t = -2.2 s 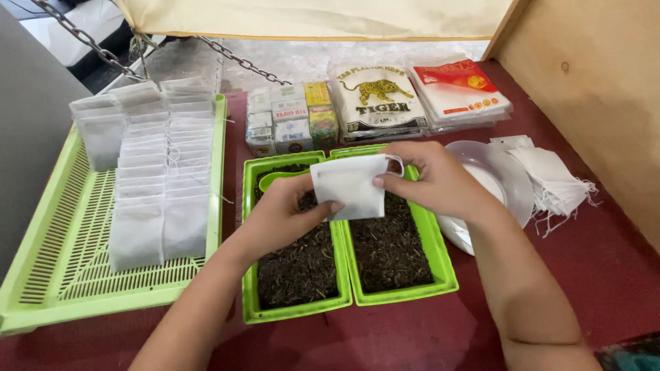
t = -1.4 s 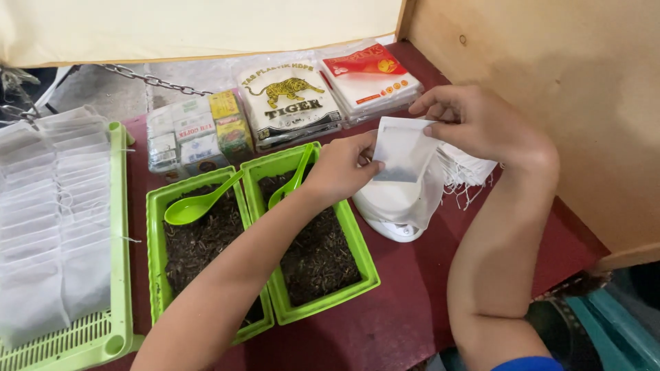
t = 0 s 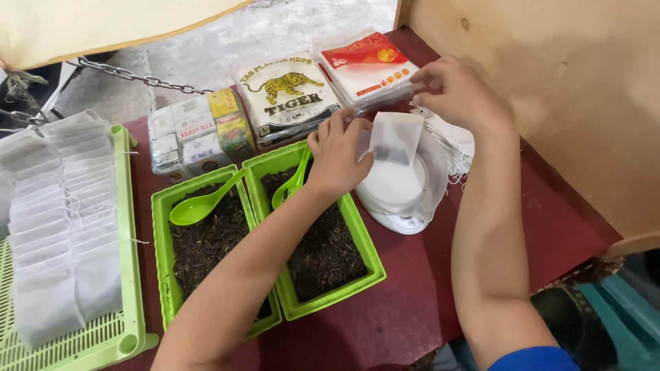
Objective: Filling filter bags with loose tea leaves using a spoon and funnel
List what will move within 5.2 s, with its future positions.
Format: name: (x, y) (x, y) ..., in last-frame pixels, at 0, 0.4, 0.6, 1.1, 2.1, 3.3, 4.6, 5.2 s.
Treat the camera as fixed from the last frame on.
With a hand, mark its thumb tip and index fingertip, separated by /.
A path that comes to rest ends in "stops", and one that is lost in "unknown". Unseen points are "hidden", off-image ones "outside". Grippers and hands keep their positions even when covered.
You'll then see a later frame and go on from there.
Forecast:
filled white filter bag: (395, 139) (395, 139) (395, 139) (395, 139) (393, 131) (269, 187) (10, 288) outside
left hand: (369, 157)/(370, 128) (373, 157)/(370, 139) (373, 157)/(370, 139) (376, 157)/(374, 140) (383, 157)/(373, 127) (277, 205)/(262, 139) (26, 302)/(37, 278) outside
right hand: (417, 98)/(412, 86) (422, 103)/(420, 90) (426, 113)/(430, 103) (420, 119)/(424, 113) (428, 109)/(419, 101) (307, 186)/(279, 141) (49, 272)/(59, 271) outside/(9, 229)

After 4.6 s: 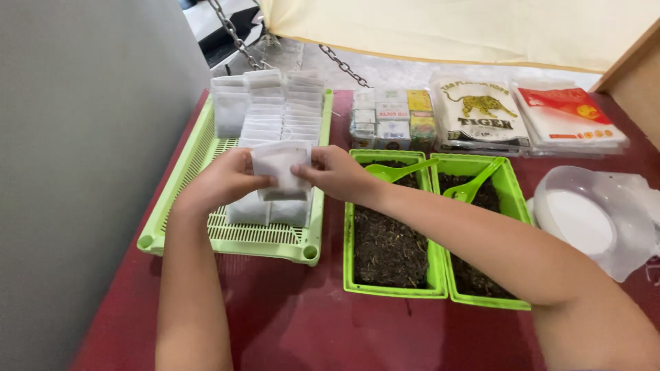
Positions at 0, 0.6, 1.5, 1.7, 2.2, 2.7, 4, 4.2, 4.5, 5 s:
filled white filter bag: (282, 169) (212, 133) (229, 117) (226, 118) (226, 119) (230, 116) (348, 116) stops
left hand: (276, 184)/(282, 172) (205, 140)/(205, 137) (225, 140)/(226, 125) (226, 140)/(232, 122) (223, 144)/(230, 128) (230, 125)/(235, 106) (523, 174)/(532, 160) (514, 174)/(526, 161) (513, 173)/(520, 159) (588, 196)/(611, 179)
right hand: (296, 170)/(297, 173) (237, 127)/(239, 134) (247, 121)/(250, 122) (248, 124)/(244, 122) (242, 130)/(246, 132) (306, 162)/(302, 148) outside/(659, 228) outside outside outside

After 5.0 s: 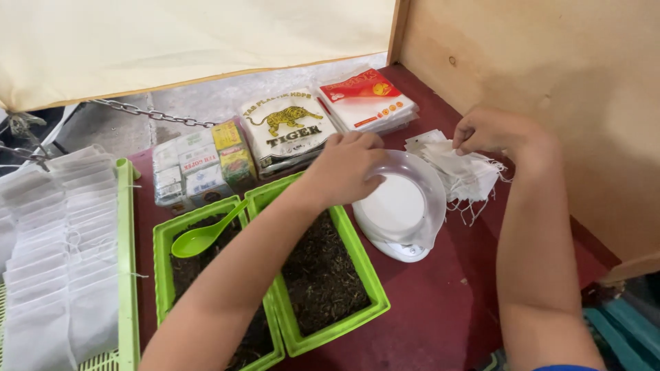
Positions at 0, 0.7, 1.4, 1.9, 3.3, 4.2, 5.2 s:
empty white drawstring filter bag: (460, 163) (456, 149) (451, 141) (450, 140) (390, 134) (260, 255) (254, 259)
left hand: (381, 181)/(393, 157) (439, 133)/(444, 127) (442, 133)/(444, 122) (437, 130)/(446, 117) (377, 124)/(381, 107) (236, 240)/(231, 243) (236, 276)/(237, 267)
right hand: (466, 152)/(459, 154) (464, 142)/(470, 140) (475, 134)/(472, 135) (473, 126)/(468, 127) (416, 130)/(408, 115) (274, 220)/(275, 223) (281, 257)/(282, 255)

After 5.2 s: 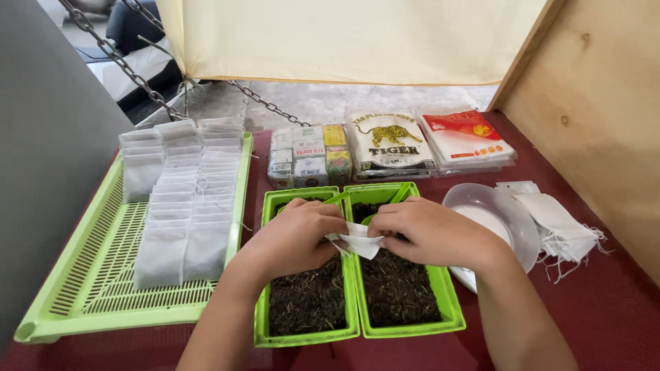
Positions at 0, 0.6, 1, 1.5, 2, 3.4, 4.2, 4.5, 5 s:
empty white drawstring filter bag: (358, 241) (359, 233) (351, 247) (358, 243) (363, 237) (357, 238) (358, 233) (358, 233) (356, 222)
left hand: (338, 251)/(339, 244) (342, 240)/(348, 235) (346, 236)/(352, 234) (349, 237)/(343, 233) (344, 234)/(345, 235) (349, 231)/(349, 229) (351, 228)/(350, 229) (348, 228)/(350, 227) (343, 225)/(351, 166)
right hand: (383, 246)/(384, 245) (382, 238)/(387, 237) (387, 236)/(378, 236) (381, 247)/(376, 242) (379, 243)/(381, 236) (382, 235)/(380, 240) (376, 233)/(381, 235) (378, 231)/(380, 234) (378, 220)/(382, 220)

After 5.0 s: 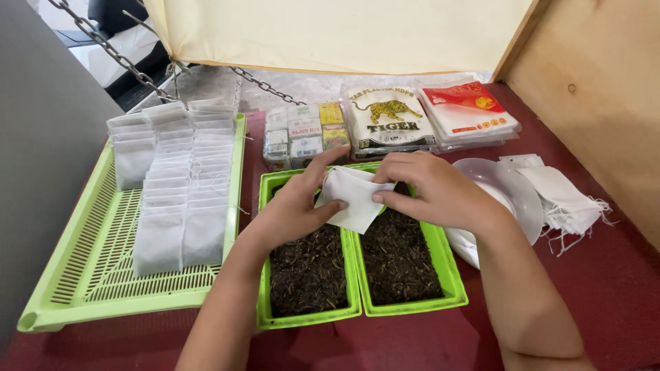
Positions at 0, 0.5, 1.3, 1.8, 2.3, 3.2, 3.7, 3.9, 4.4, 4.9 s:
empty white drawstring filter bag: (355, 199) (355, 185) (355, 183) (353, 185) (352, 188) (351, 190) (355, 192) (355, 192) (363, 203) (361, 205)
left hand: (342, 202)/(348, 140) (339, 206)/(347, 151) (329, 203)/(337, 165) (322, 198)/(332, 167) (323, 199)/(332, 173) (316, 186)/(327, 171) (319, 190)/(333, 175) (320, 195)/(332, 179) (362, 214)/(374, 188) (343, 199)/(343, 201)
right hand: (377, 196)/(382, 196) (381, 188)/(395, 194) (386, 184)/(402, 191) (386, 182)/(393, 185) (385, 184)/(389, 187) (395, 205)/(391, 197) (386, 205)/(401, 197) (386, 202)/(399, 191) (383, 205)/(392, 198) (380, 206)/(386, 206)

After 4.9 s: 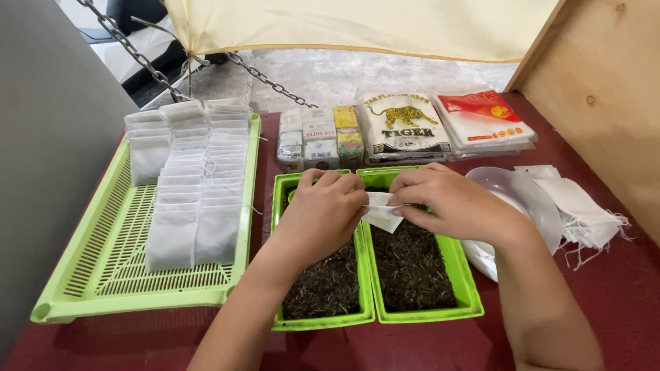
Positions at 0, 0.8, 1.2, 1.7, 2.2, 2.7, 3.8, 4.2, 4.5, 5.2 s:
left hand: (361, 205)/(360, 207) (361, 211)/(356, 212) (356, 217)/(351, 216) (354, 215)/(353, 213) (353, 215)/(354, 213) (360, 218)/(356, 218) (364, 196)/(364, 197) (365, 209)/(359, 208) (364, 207)/(360, 206) (353, 207)/(349, 206)
right hand: (399, 214)/(405, 213) (396, 215)/(398, 214) (394, 223)/(395, 217) (398, 220)/(394, 216) (399, 217)/(398, 216) (405, 215)/(399, 218) (391, 206)/(396, 205) (380, 215)/(385, 208) (384, 209)/(388, 205) (386, 210)/(389, 203)

